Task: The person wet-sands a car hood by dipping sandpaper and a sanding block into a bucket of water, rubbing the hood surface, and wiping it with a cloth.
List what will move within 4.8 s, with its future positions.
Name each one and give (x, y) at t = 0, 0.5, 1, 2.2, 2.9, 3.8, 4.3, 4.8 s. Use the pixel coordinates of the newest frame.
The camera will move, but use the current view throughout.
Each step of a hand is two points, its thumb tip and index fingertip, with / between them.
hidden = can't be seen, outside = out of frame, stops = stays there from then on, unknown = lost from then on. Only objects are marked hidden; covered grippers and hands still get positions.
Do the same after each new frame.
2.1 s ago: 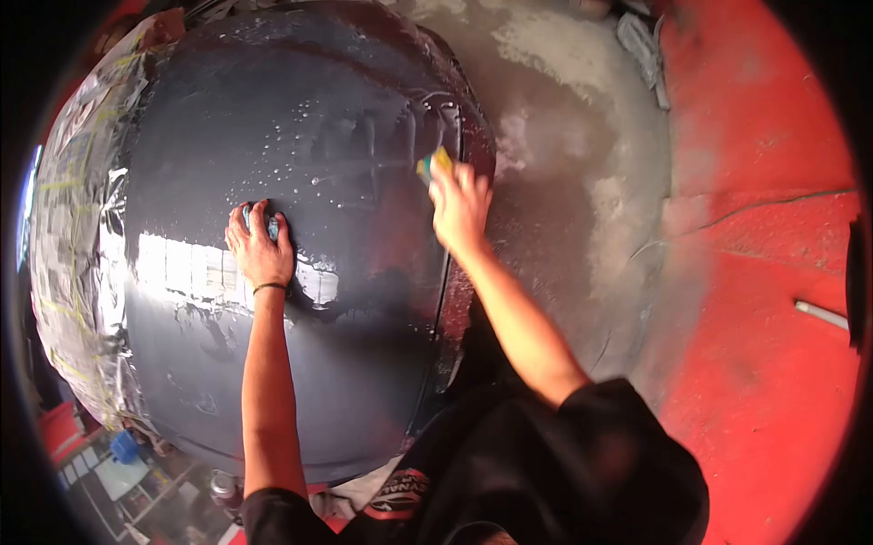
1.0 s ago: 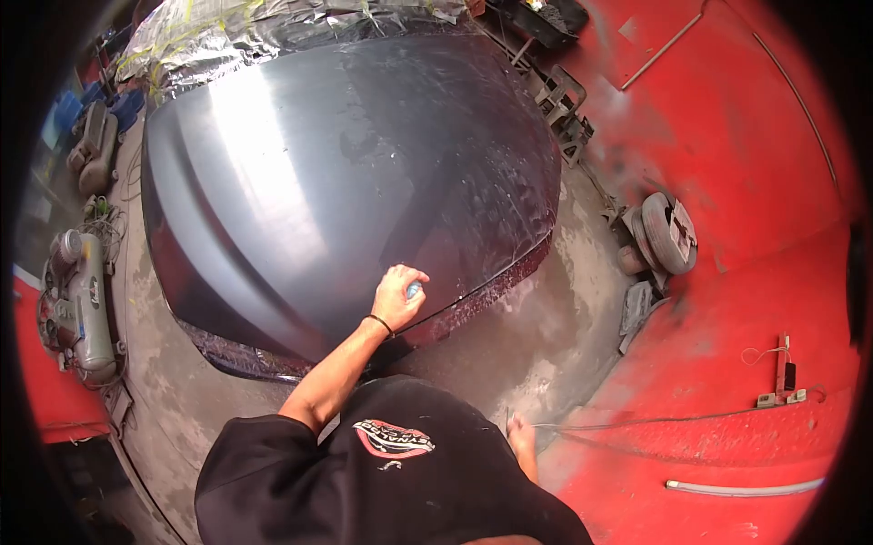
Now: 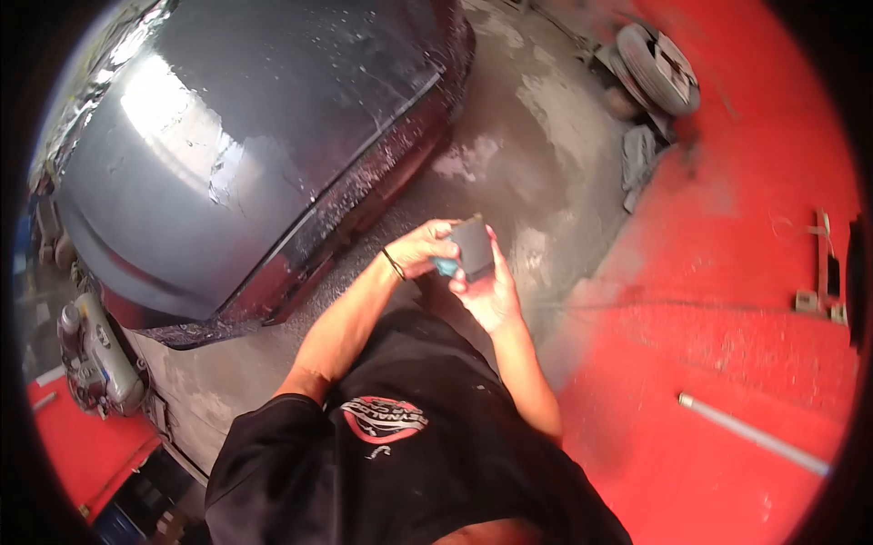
blue cloth: (446, 264) (519, 152) (446, 24) hidden hidden hidden hidden outside
teal and yellow sanding block with sandpaper: (472, 248) (471, 78) (404, 57) outside (373, 49) outside outside outside
left hand: (455, 252)/(482, 236) (483, 86)/(470, 69) (406, 70)/(406, 52) (375, 8)/outside (374, 59)/(373, 42) outside outside outside
right hand: (497, 247)/(482, 231) (537, 130)/(512, 122) (424, 18)/(421, 31) (610, 234)/(615, 239) (594, 212)/(597, 220) (595, 122)/(595, 130) outside outside

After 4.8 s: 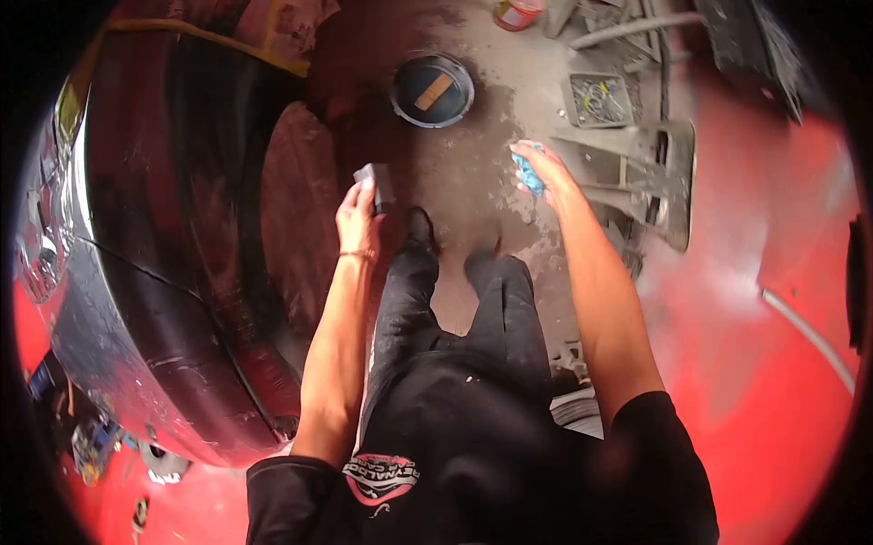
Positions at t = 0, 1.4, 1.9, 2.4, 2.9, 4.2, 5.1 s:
blue cloth: (528, 169) (441, 98) stops
teal and yellow sanding block with sandpaper: (374, 187) (420, 82) (429, 80) (432, 77) (421, 75) (421, 70) (412, 69)
left hand: (368, 180)/(373, 175) (415, 78)/(416, 77) (423, 76)/(414, 79) (414, 65)/(431, 67) (397, 69)/(402, 65) (405, 75)/(416, 63) (412, 68)/(420, 60)
right hand: (512, 146)/(516, 143) (432, 87)/(429, 76) (432, 74)/(433, 71) (432, 90)/(431, 74) (433, 78)/(449, 65) (416, 79)/(423, 64) (419, 73)/(416, 64)

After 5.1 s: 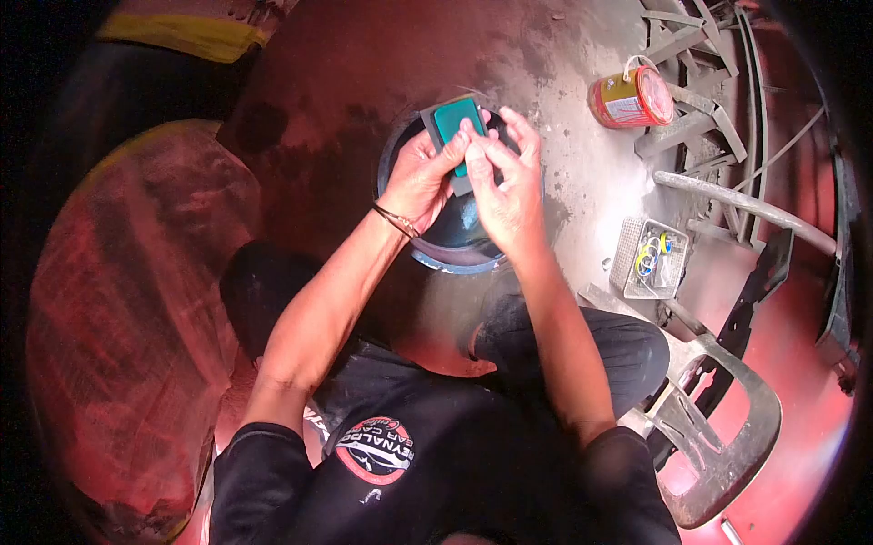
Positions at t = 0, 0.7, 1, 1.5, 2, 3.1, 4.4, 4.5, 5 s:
blue cloth: (468, 215) (468, 215) (468, 215) (470, 198) (660, 137) hidden hidden hidden hidden
teal and yellow sanding block with sandpaper: (457, 134) (477, 135) (497, 152) (538, 170) (673, 110) hidden hidden hidden hidden
left hand: (459, 133)/(480, 120) (477, 134)/(474, 118) (495, 129)/(492, 116) (447, 175)/(454, 184) (690, 178)/(594, 107) unknown
right hand: (468, 153)/(471, 127) (474, 169)/(477, 139) (494, 156)/(496, 134) (555, 165)/(534, 154) (710, 115)/(663, 82) unknown

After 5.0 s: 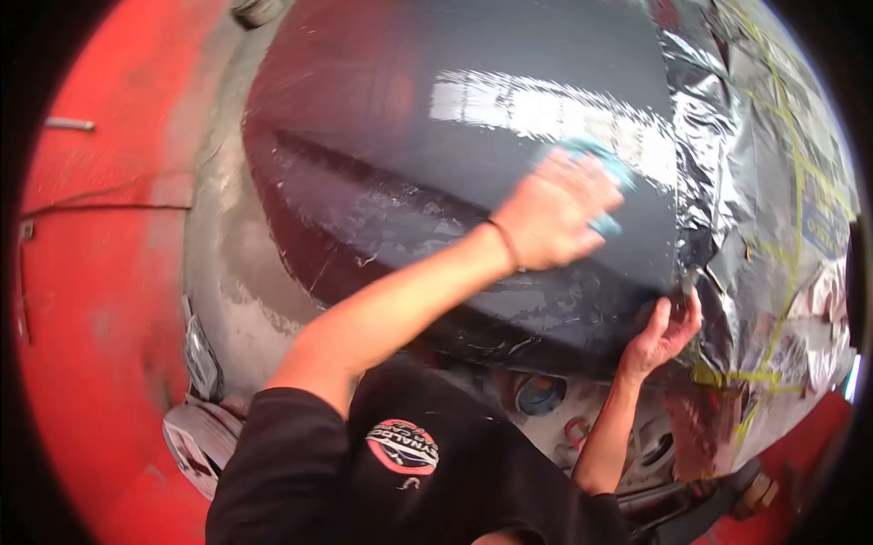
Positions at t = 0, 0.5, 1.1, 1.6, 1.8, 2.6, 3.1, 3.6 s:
blue cloth: (593, 174) (320, 46) (318, 45) (316, 46) (317, 46) (317, 46) (339, 85) hidden
teal and yellow sanding block with sandpaper: (681, 297) (574, 189) (588, 204) (647, 242) (657, 112) (572, 212) (619, 239) (597, 242)
left hand: (603, 237)/(615, 194) (337, 51)/(333, 28) (330, 46)/(330, 24) (329, 47)/(333, 27) (328, 48)/(337, 30) (329, 46)/(327, 26) (360, 69)/(346, 46) (360, 73)/(349, 50)
right hand: (662, 303)/(687, 288) (566, 216)/(572, 182) (575, 228)/(578, 201) (632, 248)/(646, 227) (649, 123)/(657, 115) (572, 231)/(561, 203) (636, 258)/(606, 243) (627, 251)/(593, 251)

